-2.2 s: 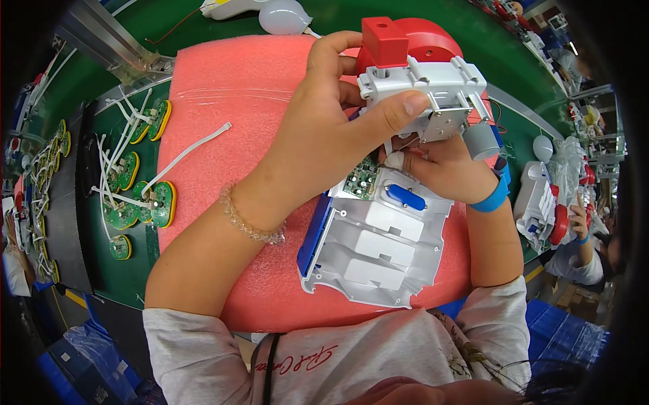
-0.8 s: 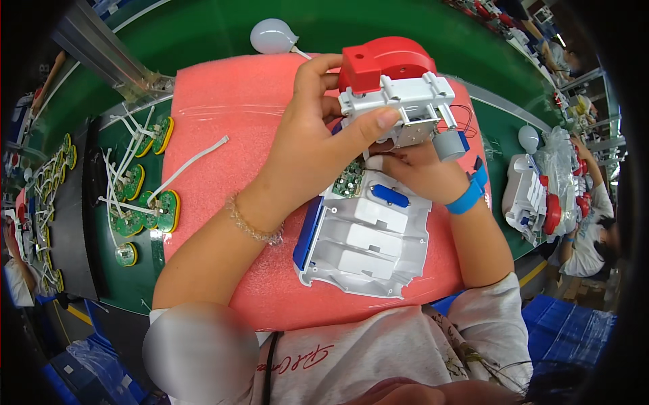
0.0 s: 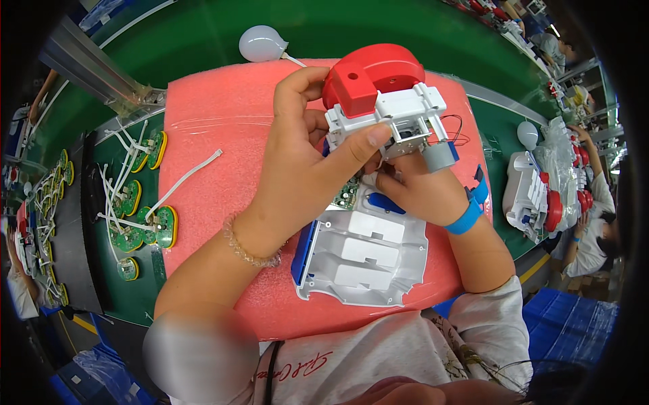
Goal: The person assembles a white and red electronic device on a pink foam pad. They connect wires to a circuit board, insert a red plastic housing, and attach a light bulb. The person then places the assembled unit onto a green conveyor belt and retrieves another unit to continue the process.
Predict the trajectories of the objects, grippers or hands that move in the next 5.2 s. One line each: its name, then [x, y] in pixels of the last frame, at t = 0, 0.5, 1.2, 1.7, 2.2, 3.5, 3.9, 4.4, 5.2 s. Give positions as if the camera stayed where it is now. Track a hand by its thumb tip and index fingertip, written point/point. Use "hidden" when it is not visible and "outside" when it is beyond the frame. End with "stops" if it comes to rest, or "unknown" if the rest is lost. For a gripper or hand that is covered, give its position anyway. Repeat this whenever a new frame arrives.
red and white motor housing: [383, 101] [368, 99] [366, 99] [378, 100] [391, 108] [377, 130] [373, 138] [301, 112] [285, 138]
left hand: [384, 131]/[337, 74] [371, 134]/[330, 71] [371, 132]/[330, 69] [376, 141]/[327, 79] [367, 141]/[323, 78] [361, 166]/[303, 96] [363, 178]/[312, 106] [268, 129]/[274, 118] [169, 200]/[172, 180]
right hand: [381, 174]/[375, 165] [377, 179]/[379, 173] [380, 184]/[381, 175] [369, 186]/[366, 175] [372, 195]/[361, 180] [388, 199]/[370, 184] [375, 197]/[366, 180] [393, 169]/[370, 137] [420, 170]/[402, 148]

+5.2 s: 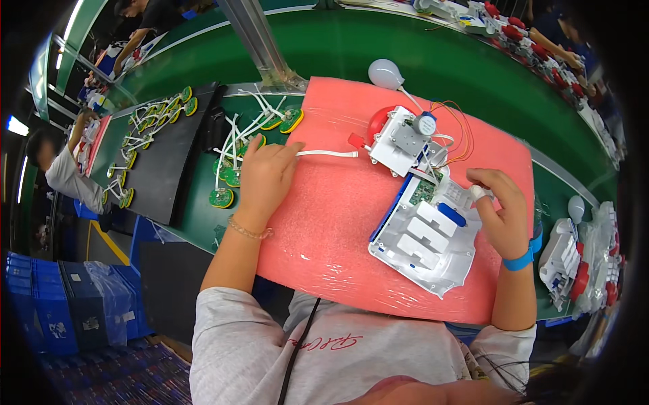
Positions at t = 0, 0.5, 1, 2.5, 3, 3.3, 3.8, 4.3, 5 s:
green and yellow circuit board with cable: hidden hidden [421, 100] [400, 93] [445, 133] hidden hidden hidden hidden
left hand: [291, 159]/[300, 145] [362, 151]/[385, 138] [432, 137]/[428, 71] [407, 109]/[401, 68] [414, 151]/[435, 107] [419, 156]/[442, 116] [427, 157]/[448, 117] stops
right hand: [481, 195]/[473, 176] [432, 191]/[421, 176] [454, 222]/[440, 215] [453, 206]/[445, 200] [448, 218]/[440, 209] [452, 222]/[442, 213] [449, 223]/[440, 214] stops

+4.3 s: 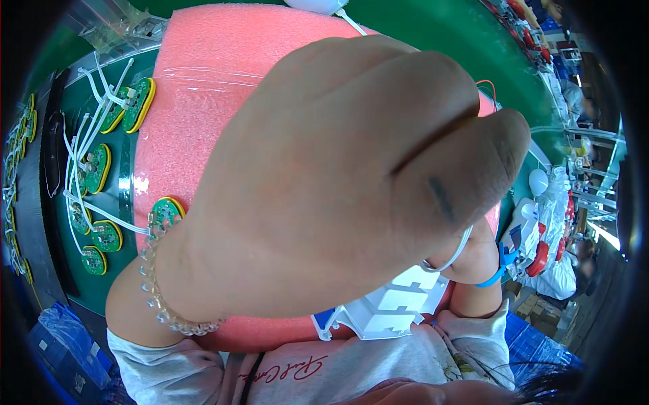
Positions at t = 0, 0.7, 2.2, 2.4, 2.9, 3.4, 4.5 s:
red and white motor housing: [383, 184] [383, 184] [383, 184] [383, 184] [383, 184] [368, 162] [336, 174]
white and blue plastic shell: [383, 304] [383, 304] [383, 304] [383, 304] [383, 304] [357, 272] [291, 277]
white light bulb on wire: [315, 5] [315, 5] [315, 5] [315, 5] [315, 5] outside outside
green and yellow circuit board with cable: hidden hidden [366, 110] [368, 113] [400, 115] [382, 121] [378, 142]
left hand: [424, 196]/[498, 133] [421, 191]/[492, 131] [366, 154]/[432, 84] [369, 158]/[437, 88] [376, 149]/[430, 76] [361, 151]/[413, 84] [346, 166]/[415, 84]
right hand: [417, 246]/[406, 234] [419, 250]/[414, 238] [387, 223]/[379, 214] [383, 222]/[378, 212] [415, 218]/[406, 202] [401, 180]/[385, 196] [335, 182]/[308, 178]

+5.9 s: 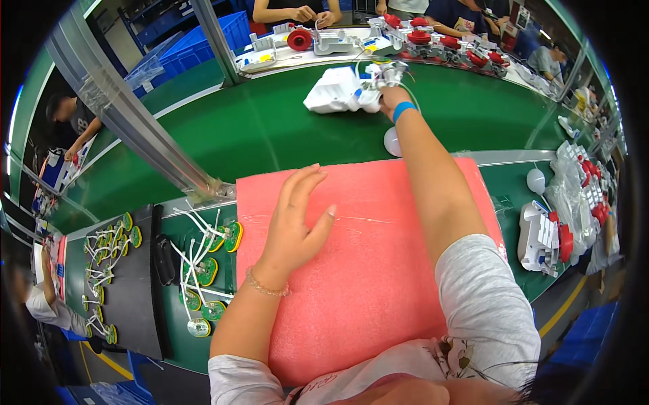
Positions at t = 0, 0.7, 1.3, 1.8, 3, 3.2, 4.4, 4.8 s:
red and white motor housing: [383, 79] [372, 108] [372, 108] [372, 108] [372, 108] [372, 108] [372, 108] hidden
white and blue plastic shell: [340, 91] [315, 127] [315, 127] [315, 127] [315, 127] [315, 127] [315, 127] hidden
white light bulb on wire: [392, 142] [389, 179] stops
red and white motor housing: [563, 242] [563, 242] [563, 242] [560, 229] [416, 236] [411, 222] [351, 188] [349, 189]
white and blue plastic shell: [537, 238] [537, 238] [532, 234] [529, 231] [364, 289] [371, 284] [372, 292] [372, 292]
white light bulb on wire: [535, 180] [535, 180] [535, 180] [535, 180] [456, 163] stops
left hand: [330, 209]/[323, 173] [343, 228]/[345, 207] [343, 248]/[349, 229] [342, 246]/[347, 230] [403, 245]/[381, 207] [390, 221]/[364, 190] [357, 210]/[304, 161] [346, 207]/[302, 163]
right hand: [379, 85]/[376, 86] [473, 199]/[469, 175] [508, 267]/[523, 257] [516, 268]/[525, 261] [409, 331]/[398, 321] [417, 335]/[406, 324] [378, 187]/[368, 181] [423, 163]/[403, 162]

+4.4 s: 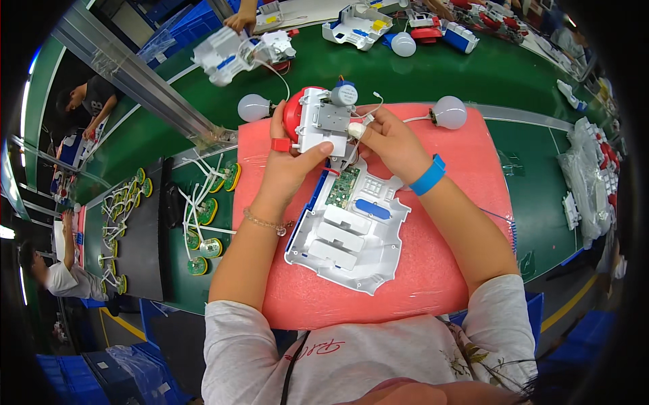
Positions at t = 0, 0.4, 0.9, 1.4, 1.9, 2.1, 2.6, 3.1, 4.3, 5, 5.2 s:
left hand: [331, 147]/[287, 106] [319, 143]/[284, 107] [317, 141]/[283, 109] [331, 152]/[292, 104] [324, 144]/[299, 104] [326, 145]/[299, 105] [336, 154]/[302, 103] [336, 158]/[301, 105] [324, 162]/[297, 112] [316, 159]/[289, 111] [315, 159]/[289, 111]
right hand: [355, 125]/[349, 122] [396, 99]/[378, 101] [386, 151]/[377, 142] [364, 175]/[359, 166] [363, 175]/[360, 173] [373, 175]/[361, 176] [366, 175]/[349, 172] [361, 175]/[347, 166] [380, 157]/[375, 159] [402, 187]/[384, 190] [399, 193]/[382, 194]

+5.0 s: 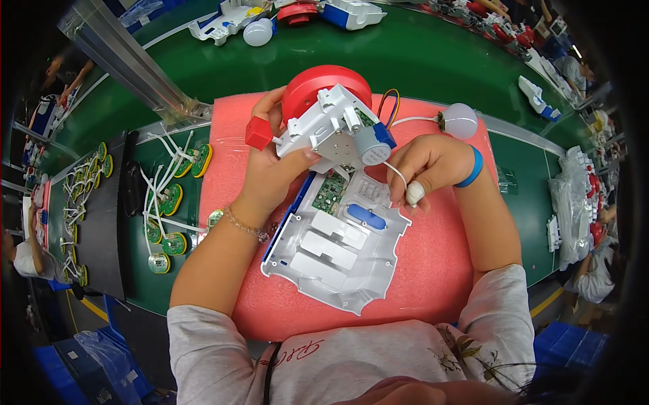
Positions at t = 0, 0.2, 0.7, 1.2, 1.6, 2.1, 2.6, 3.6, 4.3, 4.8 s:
red and white motor housing: [324, 116] [325, 116] [319, 117] [312, 114] [308, 116] [308, 121] [335, 122] [328, 123] [316, 130] [316, 130]
green and yellow circuit board with cable: [216, 220] [216, 220] [216, 220] [216, 220] [216, 220] [216, 220] [216, 220] [216, 220] [216, 220] [214, 242]
left hand: [317, 152]/[288, 87] [317, 152]/[287, 87] [317, 150]/[286, 86] [325, 147]/[286, 81] [327, 147]/[297, 74] [323, 152]/[302, 76] [310, 150]/[287, 85] [298, 120]/[290, 108] [179, 210]/[173, 189] [195, 200]/[191, 205]
right hand: [414, 199]/[391, 198] [410, 205]/[388, 202] [383, 192]/[368, 193] [372, 193]/[361, 195] [364, 190]/[353, 189] [355, 192]/[350, 188] [357, 213]/[353, 204] [392, 213]/[378, 193] [550, 381]/[533, 390] [447, 315]/[421, 289]

